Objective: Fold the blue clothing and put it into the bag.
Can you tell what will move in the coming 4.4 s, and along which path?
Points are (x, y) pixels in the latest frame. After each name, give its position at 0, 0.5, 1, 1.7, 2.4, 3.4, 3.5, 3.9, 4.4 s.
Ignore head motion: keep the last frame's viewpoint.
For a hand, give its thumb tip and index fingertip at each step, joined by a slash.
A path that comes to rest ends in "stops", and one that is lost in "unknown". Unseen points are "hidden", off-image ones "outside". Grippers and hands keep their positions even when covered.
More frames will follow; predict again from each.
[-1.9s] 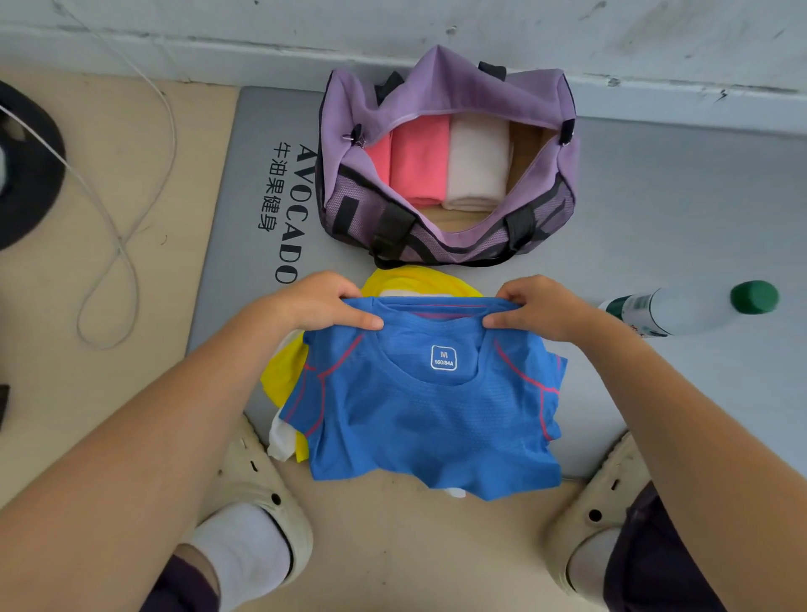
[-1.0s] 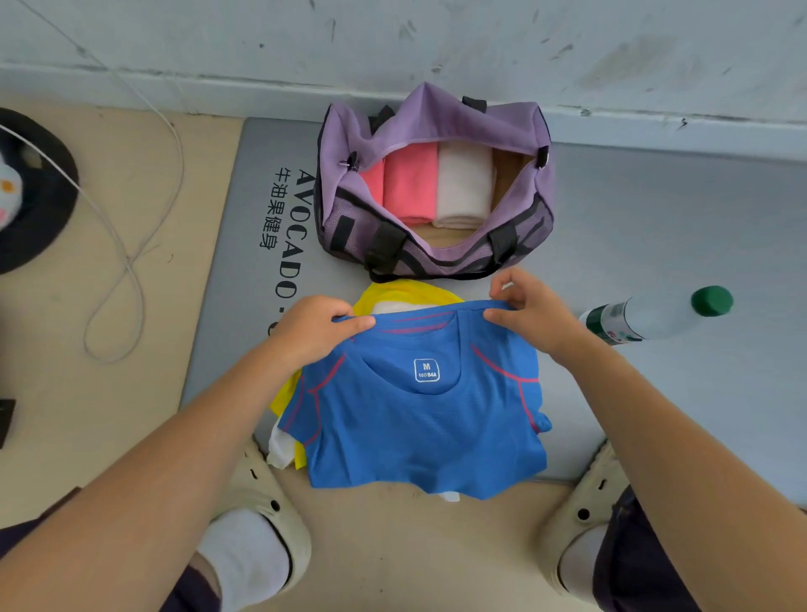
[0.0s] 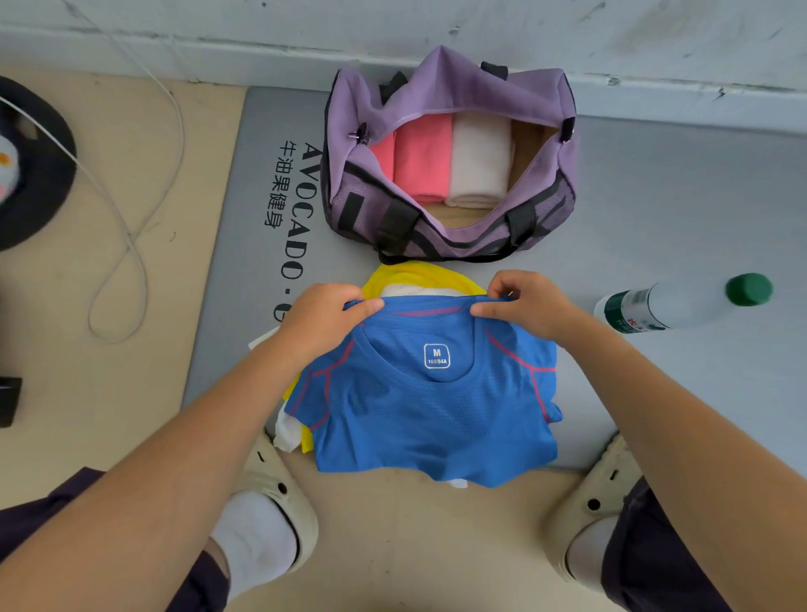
blue T-shirt: (429, 389) (429, 388) (429, 387) (427, 386) (425, 386) (430, 369) stops
left hand: (379, 299)/(349, 323) (378, 300)/(352, 324) (378, 300)/(352, 324) (372, 295)/(345, 320) (364, 334)/(327, 337) (481, 395)/(474, 347) (483, 394)/(477, 345) stops
right hand: (473, 310)/(496, 305) (477, 312)/(471, 297) (474, 316)/(487, 313) (493, 301)/(499, 303) (476, 313)/(488, 299) (541, 423)/(537, 428) (539, 429)/(541, 432) (548, 411)/(538, 413) (541, 404)/(535, 408)

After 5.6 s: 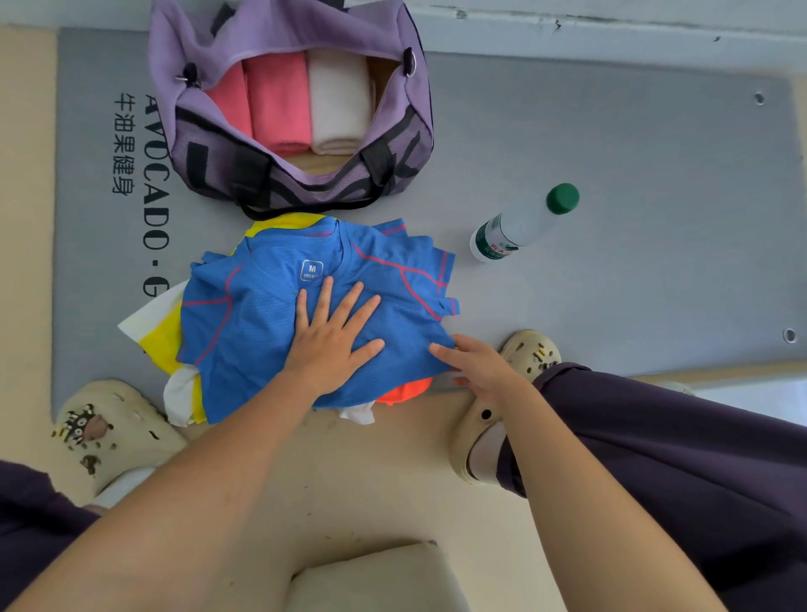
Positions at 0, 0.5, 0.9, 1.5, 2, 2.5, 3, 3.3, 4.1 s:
blue T-shirt: (318, 315) (320, 317) (301, 308) (279, 313) (277, 315) (274, 314) (190, 249) hidden hidden
left hand: (380, 338)/(372, 292) (381, 339)/(373, 294) (351, 304)/(353, 294) (224, 403)/(229, 410) (226, 417)/(213, 403) (206, 389)/(204, 385) (129, 240)/(122, 174) unknown
right hand: (431, 346)/(428, 347) (442, 353)/(461, 356) (395, 285)/(390, 289) (280, 339)/(303, 335) (285, 336)/(305, 335) (286, 335)/(293, 331) (233, 139)/(239, 145) unknown

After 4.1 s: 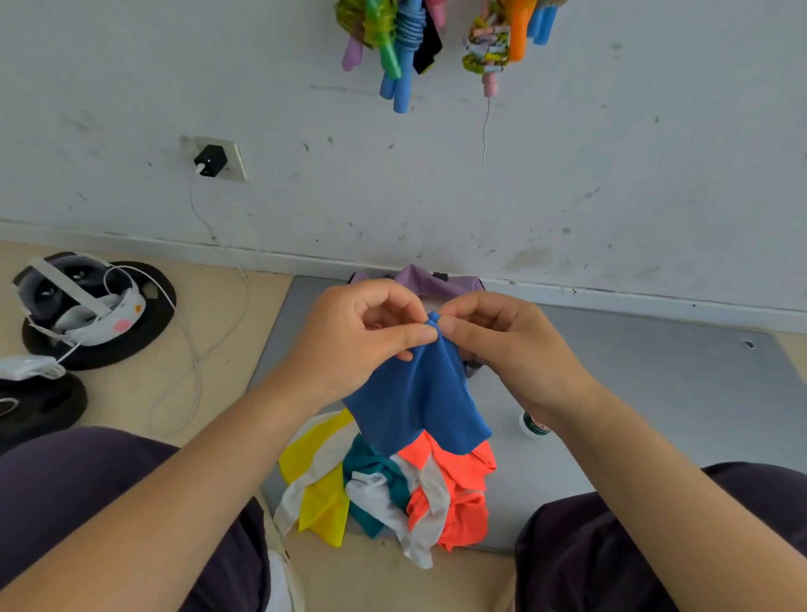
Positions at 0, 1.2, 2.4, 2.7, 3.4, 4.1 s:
blue T-shirt: (419, 394) (426, 361) (406, 366) (399, 352) (428, 367) (416, 387)
left hand: (432, 333)/(425, 325) (365, 296)/(368, 296) (371, 291)/(373, 291) (365, 286)/(369, 285) (354, 312)/(364, 301) (353, 273)/(354, 279)
right hand: (437, 323)/(434, 322) (475, 333)/(481, 329) (486, 352)/(476, 343) (483, 378)/(489, 375) (517, 315)/(511, 305) (516, 283)/(511, 305)

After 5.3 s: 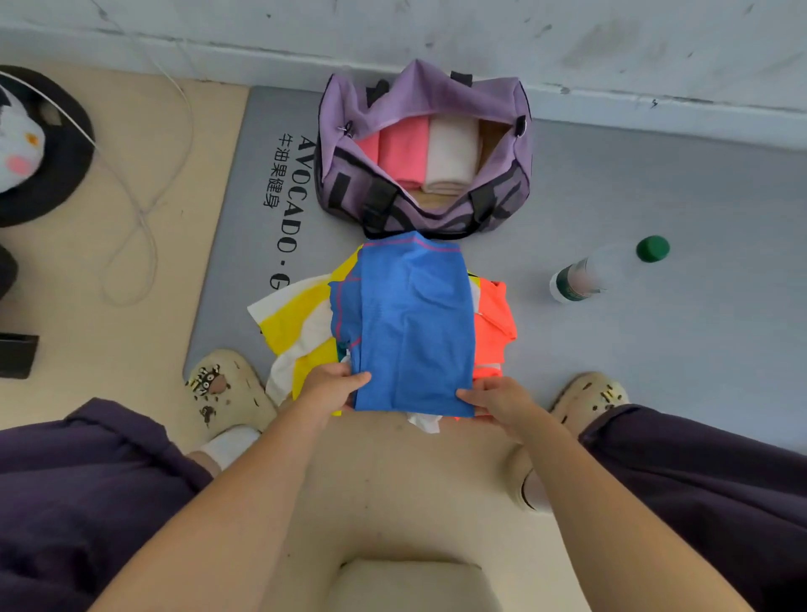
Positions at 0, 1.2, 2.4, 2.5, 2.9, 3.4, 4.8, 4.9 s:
blue T-shirt: (411, 326) (404, 327) (398, 325) (399, 323) (408, 326) (409, 326) (418, 309) (418, 303)
left hand: (369, 379)/(365, 377) (350, 284)/(342, 301) (337, 295)/(336, 286) (342, 290)/(339, 272) (354, 277)/(358, 276) (369, 293)/(359, 293) (369, 332)/(370, 324) (372, 299)/(375, 299)
right hand: (457, 398)/(474, 399) (399, 314)/(413, 283) (363, 336)/(372, 276) (368, 336)/(375, 276) (410, 295)/(407, 306) (392, 293)/(409, 305) (474, 335)/(475, 333) (477, 302)/(472, 303)

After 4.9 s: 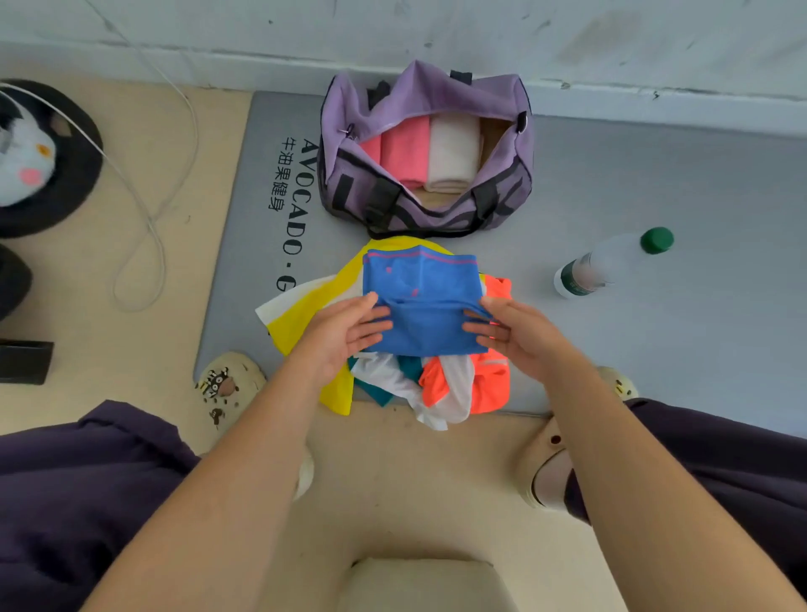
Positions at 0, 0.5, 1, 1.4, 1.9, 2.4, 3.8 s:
blue T-shirt: (422, 303) (425, 283) (427, 280) (422, 293) (421, 314) (422, 312) (434, 143)
left hand: (376, 300)/(379, 300) (387, 243)/(386, 240) (393, 266)/(374, 255) (372, 284)/(368, 287) (381, 289)/(372, 299) (384, 285)/(364, 306) (407, 126)/(404, 127)
right hand: (481, 300)/(476, 301) (471, 261)/(477, 264) (471, 261)/(477, 274) (469, 301)/(477, 316) (466, 311)/(478, 320) (460, 304)/(474, 322) (459, 117)/(460, 128)

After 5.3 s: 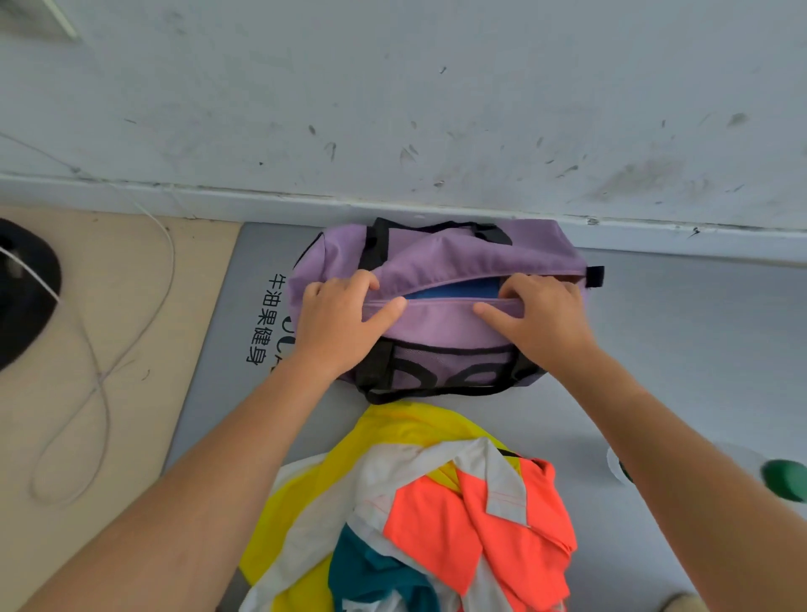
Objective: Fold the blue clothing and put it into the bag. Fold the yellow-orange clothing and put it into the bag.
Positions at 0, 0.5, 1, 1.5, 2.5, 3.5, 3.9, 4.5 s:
yellow-orange clothing: (416, 511) (416, 585) hidden hidden outside (643, 544) (641, 544) outside
green-capped water bottle: (719, 469) (719, 469) (719, 469) (719, 469) (719, 469) (714, 378) (665, 361) (672, 355)
left hand: (401, 299)/(376, 284) (395, 489)/(380, 500) outside/(433, 554) unknown
right hand: (477, 303)/(501, 300) (475, 514)/(504, 515) outside unknown

